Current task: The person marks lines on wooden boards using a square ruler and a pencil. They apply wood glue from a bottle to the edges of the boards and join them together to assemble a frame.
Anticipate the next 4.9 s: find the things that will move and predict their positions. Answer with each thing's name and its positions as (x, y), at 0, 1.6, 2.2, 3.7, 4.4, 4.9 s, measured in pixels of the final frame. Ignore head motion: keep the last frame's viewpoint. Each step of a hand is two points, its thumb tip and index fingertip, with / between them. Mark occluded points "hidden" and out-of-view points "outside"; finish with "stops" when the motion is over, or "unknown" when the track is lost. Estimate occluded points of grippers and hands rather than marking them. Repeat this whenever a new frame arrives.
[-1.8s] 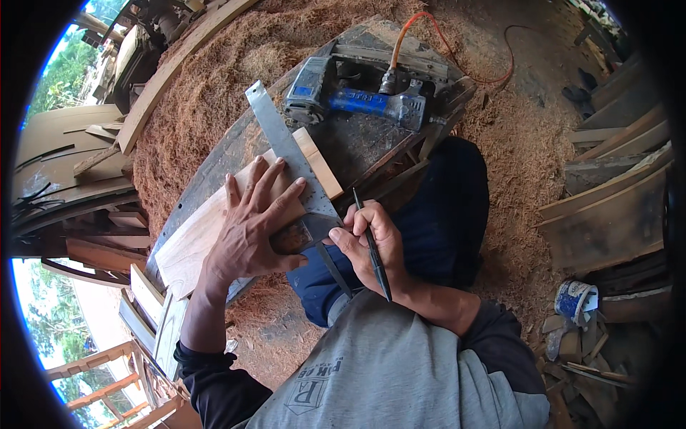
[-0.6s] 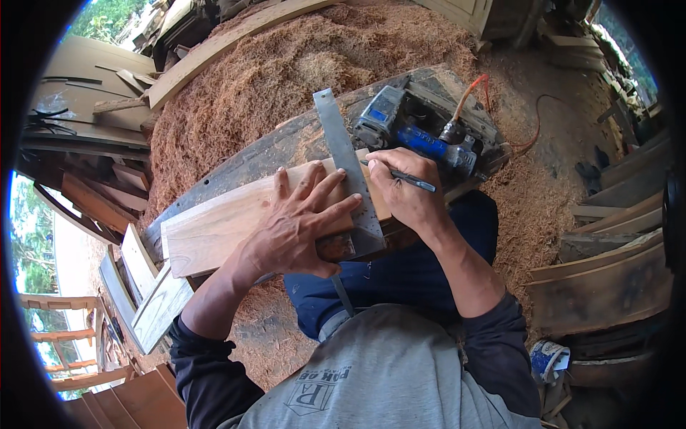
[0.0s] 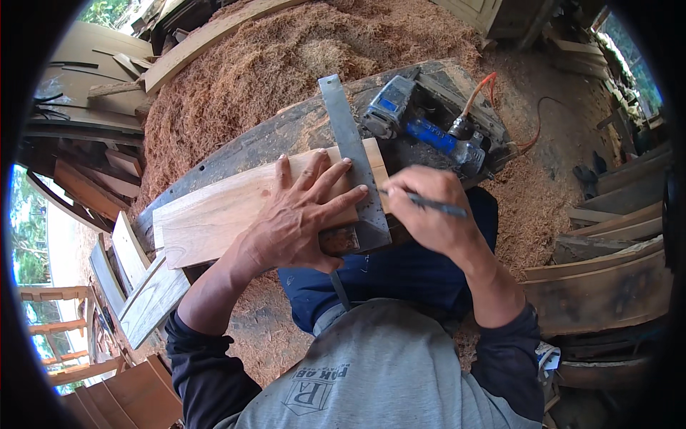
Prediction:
metal try square: (355, 169) (131, 265) (128, 278) stops
grooved wooden board: (263, 206) (263, 206) (232, 208) (252, 130) (285, 152) (267, 196)
grooved wooden board: (220, 190) (220, 190) (220, 190) (217, 218) (186, 284) (186, 284)
left hand: (326, 260)/(364, 189) (152, 276)/(141, 279) outside/(101, 423) (304, 231)/(298, 169) (281, 276)/(277, 254) (291, 299)/(282, 285)

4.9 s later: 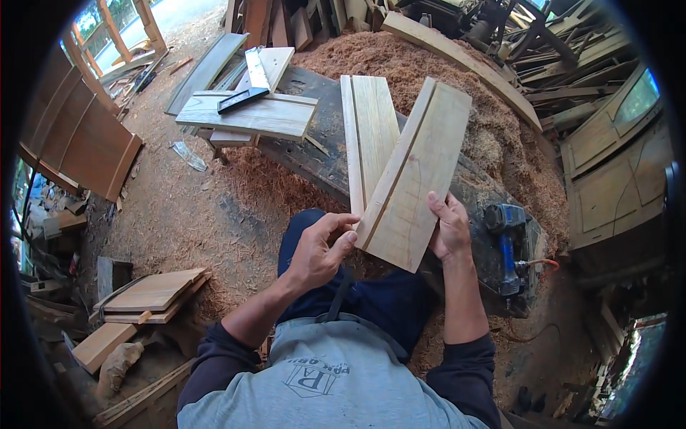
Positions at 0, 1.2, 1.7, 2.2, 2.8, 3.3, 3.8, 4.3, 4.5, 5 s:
grooved wooden board: (416, 174) (385, 157) (388, 157) (381, 139) (372, 134) (364, 130) (379, 140) (374, 141) (370, 141) (376, 141)
left hand: (354, 235)/(356, 221) (367, 258)/(363, 223) (362, 248)/(360, 218) (372, 224)/(373, 205) (376, 221)/(372, 207) (383, 232)/(375, 218) (391, 225)/(382, 223) (392, 238)/(381, 221) (392, 245)/(379, 219) (348, 237)/(327, 215)
right hand: (433, 193)/(425, 181) (407, 184)/(416, 169) (412, 240)/(418, 206) (421, 219)/(420, 199) (370, 218)/(361, 203) (404, 213)/(395, 199) (425, 207)/(416, 194) (412, 223)/(415, 200) (412, 228)/(418, 200) (417, 243)/(436, 201)

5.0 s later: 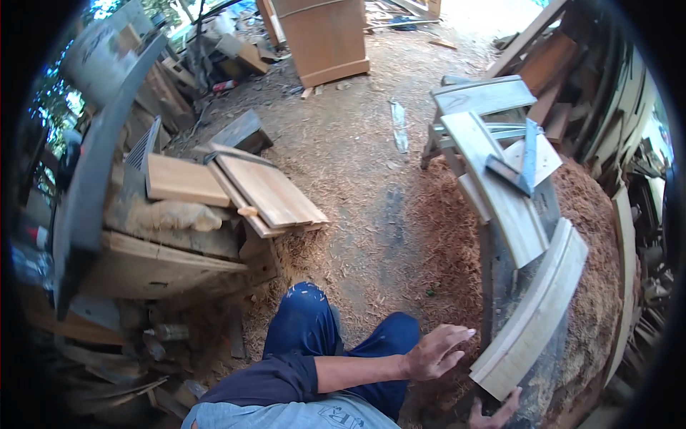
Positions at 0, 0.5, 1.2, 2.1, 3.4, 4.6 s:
white and red glue bottle: (32, 234) (32, 234) (32, 234) (57, 255) hidden (575, 382)
left hand: (459, 355)/(470, 333) (323, 428)/(333, 414) (48, 300)/(46, 298) (67, 249)/(57, 251) outside (544, 380)/(561, 348)
right hand: (478, 395)/(516, 387) (470, 394)/(502, 382) (450, 415)/(451, 403) outside unknown

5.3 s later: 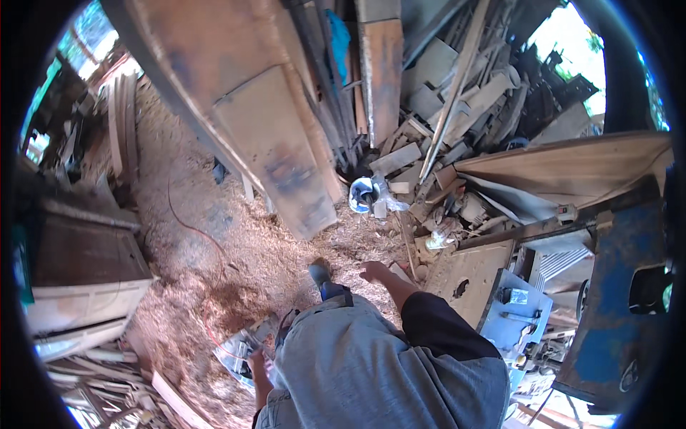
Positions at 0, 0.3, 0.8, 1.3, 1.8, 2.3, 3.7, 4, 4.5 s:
left hand: (260, 346)/(262, 349) (233, 291)/(233, 293) (240, 315)/(240, 315) (155, 248)/(154, 252) (209, 294)/(213, 297) (127, 215)/(129, 223) (169, 330)/(176, 329) (196, 313)/(202, 307) outside
right hand: (358, 277)/(360, 269) (356, 277)/(360, 269) (336, 256)/(343, 250) (215, 192)/(215, 190) (181, 172)/(183, 171) (151, 140)/(154, 140) (113, 290)/(116, 290) (131, 320)/(135, 319) (146, 357)/(149, 356)

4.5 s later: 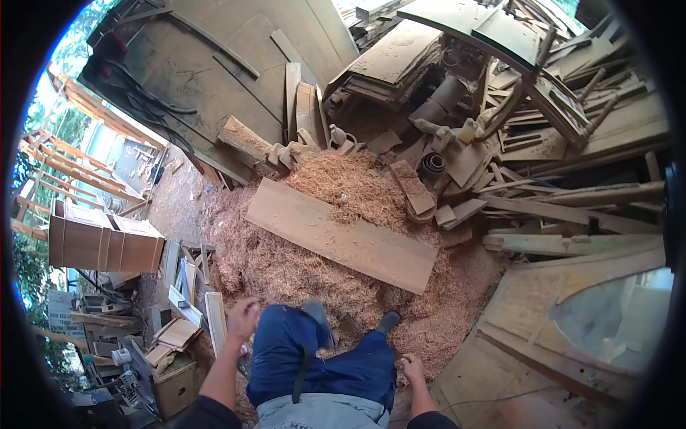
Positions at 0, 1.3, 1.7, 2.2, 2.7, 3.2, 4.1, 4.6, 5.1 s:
left hand: (260, 310)/(259, 303) (342, 157)/(343, 157) (345, 168)/(344, 167) (347, 173)/(345, 172) (344, 166)/(343, 166) (334, 151)/(333, 151) (329, 213)/(326, 209) (279, 256)/(274, 254) (292, 275)/(286, 270)
right hand: (403, 360)/(403, 356) (289, 201)/(290, 207) (342, 239)/(344, 234) (341, 257)/(345, 255) (349, 253)/(353, 253) (337, 234)/(341, 234) (409, 327)/(412, 324) (356, 345)/(357, 343) (368, 351)/(368, 348)

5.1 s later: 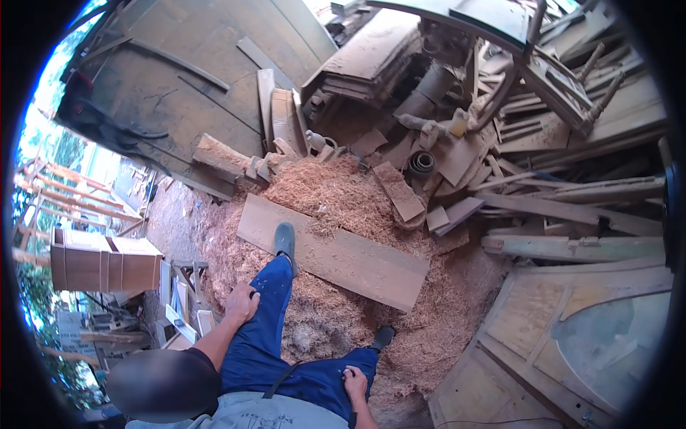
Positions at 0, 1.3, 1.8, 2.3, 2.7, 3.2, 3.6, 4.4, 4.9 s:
left hand: (261, 296)/(256, 291) outside/(312, 425) outside outside outside outside outside outside outside
right hand: (348, 370)/(349, 367) (357, 376)/(358, 372) (341, 415)/(341, 412) outside outside outside outside outside outside

